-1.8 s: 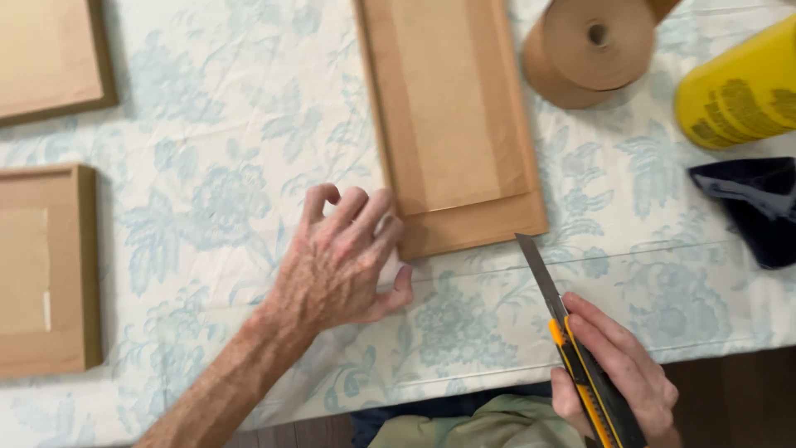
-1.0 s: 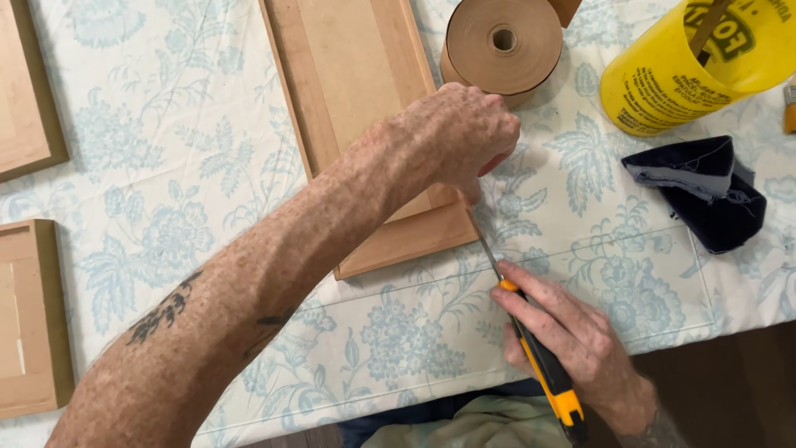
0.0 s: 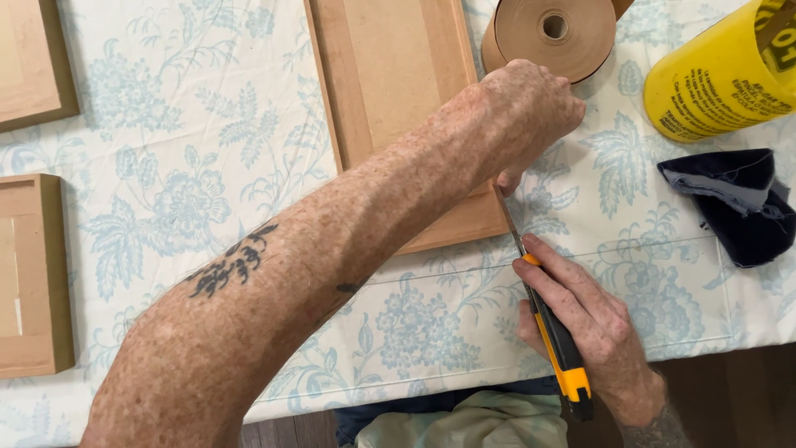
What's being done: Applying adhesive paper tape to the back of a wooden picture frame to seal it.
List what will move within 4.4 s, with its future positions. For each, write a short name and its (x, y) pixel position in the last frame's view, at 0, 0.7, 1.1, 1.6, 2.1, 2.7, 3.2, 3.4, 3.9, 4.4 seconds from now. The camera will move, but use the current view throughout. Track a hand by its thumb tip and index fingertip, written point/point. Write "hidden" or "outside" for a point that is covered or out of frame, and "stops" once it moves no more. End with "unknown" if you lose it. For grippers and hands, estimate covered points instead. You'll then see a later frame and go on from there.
yellow and black utility knife: (549, 319) (540, 316) (544, 331) (551, 364) (701, 284) outside (784, 231) stops
left hand: (501, 199)/(545, 129) (502, 203)/(535, 138) (497, 203)/(525, 145) (495, 204)/(517, 150) (501, 148)/(505, 166) (365, 267)/(355, 266) (343, 256)/(331, 273) (337, 254)/(326, 275) (332, 256)/(324, 283) (346, 264)/(336, 275)
right hand: (528, 293)/(518, 262) (518, 290)/(513, 255) (523, 305)/(519, 272) (532, 335)/(526, 301) unknown

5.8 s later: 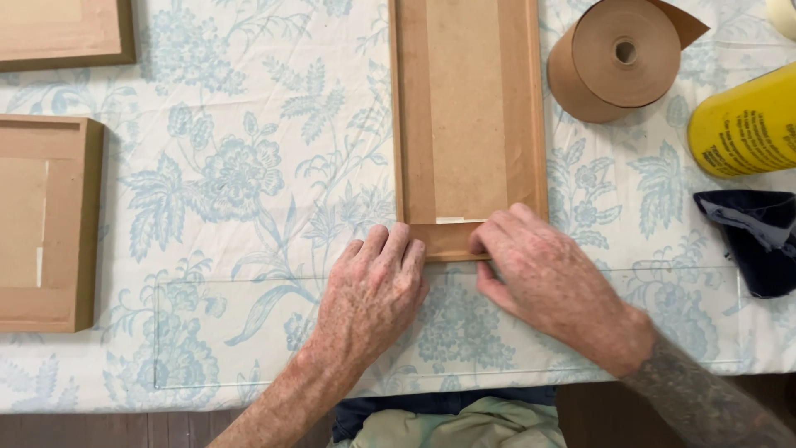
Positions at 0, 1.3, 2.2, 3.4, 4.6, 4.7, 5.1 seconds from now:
dark navy cloth: (754, 236) (754, 236) (509, 189) (443, 186) (580, 162) (567, 169) (545, 177)
left hand: (409, 265)/(408, 265) (413, 269)/(414, 257) (490, 320)/(441, 257) (488, 314)/(439, 262) (516, 304)/(485, 258) (525, 306)/(494, 257) (523, 299)/(491, 254)
right hand: (481, 266)/(480, 255) (516, 266)/(512, 249) (490, 239)/(462, 237) (414, 248)/(403, 247) (560, 231)/(522, 230) (550, 234)/(524, 239) (533, 234)/(517, 241)

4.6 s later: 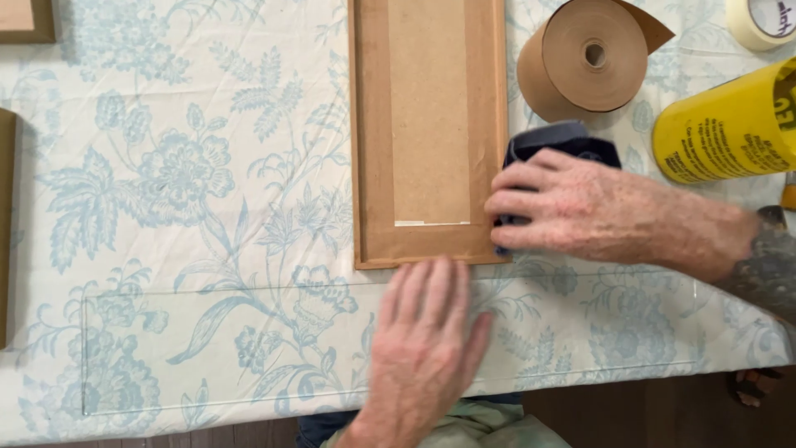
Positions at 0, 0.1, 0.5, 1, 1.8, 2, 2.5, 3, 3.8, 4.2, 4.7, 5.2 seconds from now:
dark navy cloth: (555, 162) (539, 170) (504, 175) (480, 173) (450, 177) (436, 175) (371, 177) (394, 162) (377, 151) (378, 169) (368, 205) (431, 341)
left hand: (491, 311)/(459, 264) (499, 312)/(468, 262) (497, 305)/(466, 258) (507, 312)/(466, 260) (506, 319)/(468, 260) (505, 320)/(466, 256) (500, 319)/(468, 262) (505, 322)/(466, 260) (516, 337)/(467, 261) (514, 337)/(468, 268) (508, 332)/(457, 265) (380, 289)/(350, 176)
right hand: (535, 234)/(497, 232) (525, 237)/(498, 242) (508, 237)/(492, 245) (480, 243)/(464, 241) (463, 248)/(449, 244) (448, 247)/(431, 241) (381, 252)/(367, 247) (416, 227)/(395, 216) (370, 218)/(354, 214) (378, 238)/(356, 236) (388, 212)/(367, 196) (375, 273)/(363, 253)

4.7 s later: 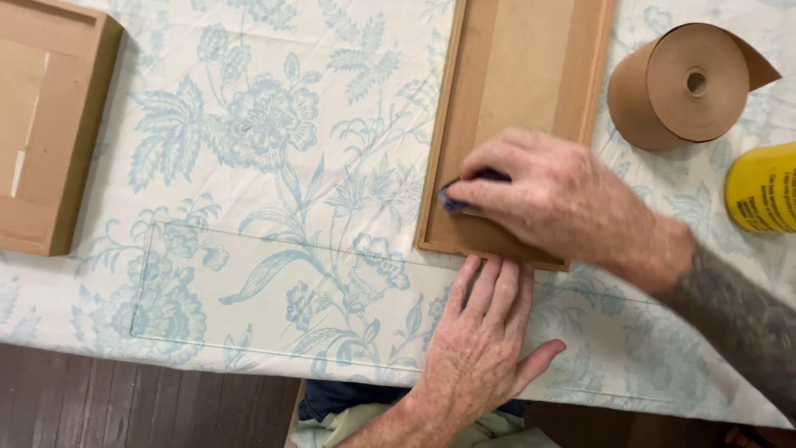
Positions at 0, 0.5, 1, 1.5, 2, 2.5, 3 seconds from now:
dark navy cloth: (475, 190) (510, 335) (513, 334) (745, 329) (759, 286) outside outside
roll of brown paper tape: (679, 87) (679, 87) (679, 87) (679, 87) (679, 87) (679, 87) (702, 57)
left hand: (565, 343)/(525, 269) (449, 276)/(453, 159) (454, 306)/(469, 173) (477, 284)/(478, 171) (549, 323)/(563, 250) (607, 303)/(581, 253) (570, 320)/(541, 284)
right hand: (473, 202)/(457, 183) (447, 260)/(438, 238) (453, 267)/(449, 250) (686, 266)/(708, 211) (693, 278)/(736, 230) (657, 196)/(710, 121) (635, 112)/(656, 16)

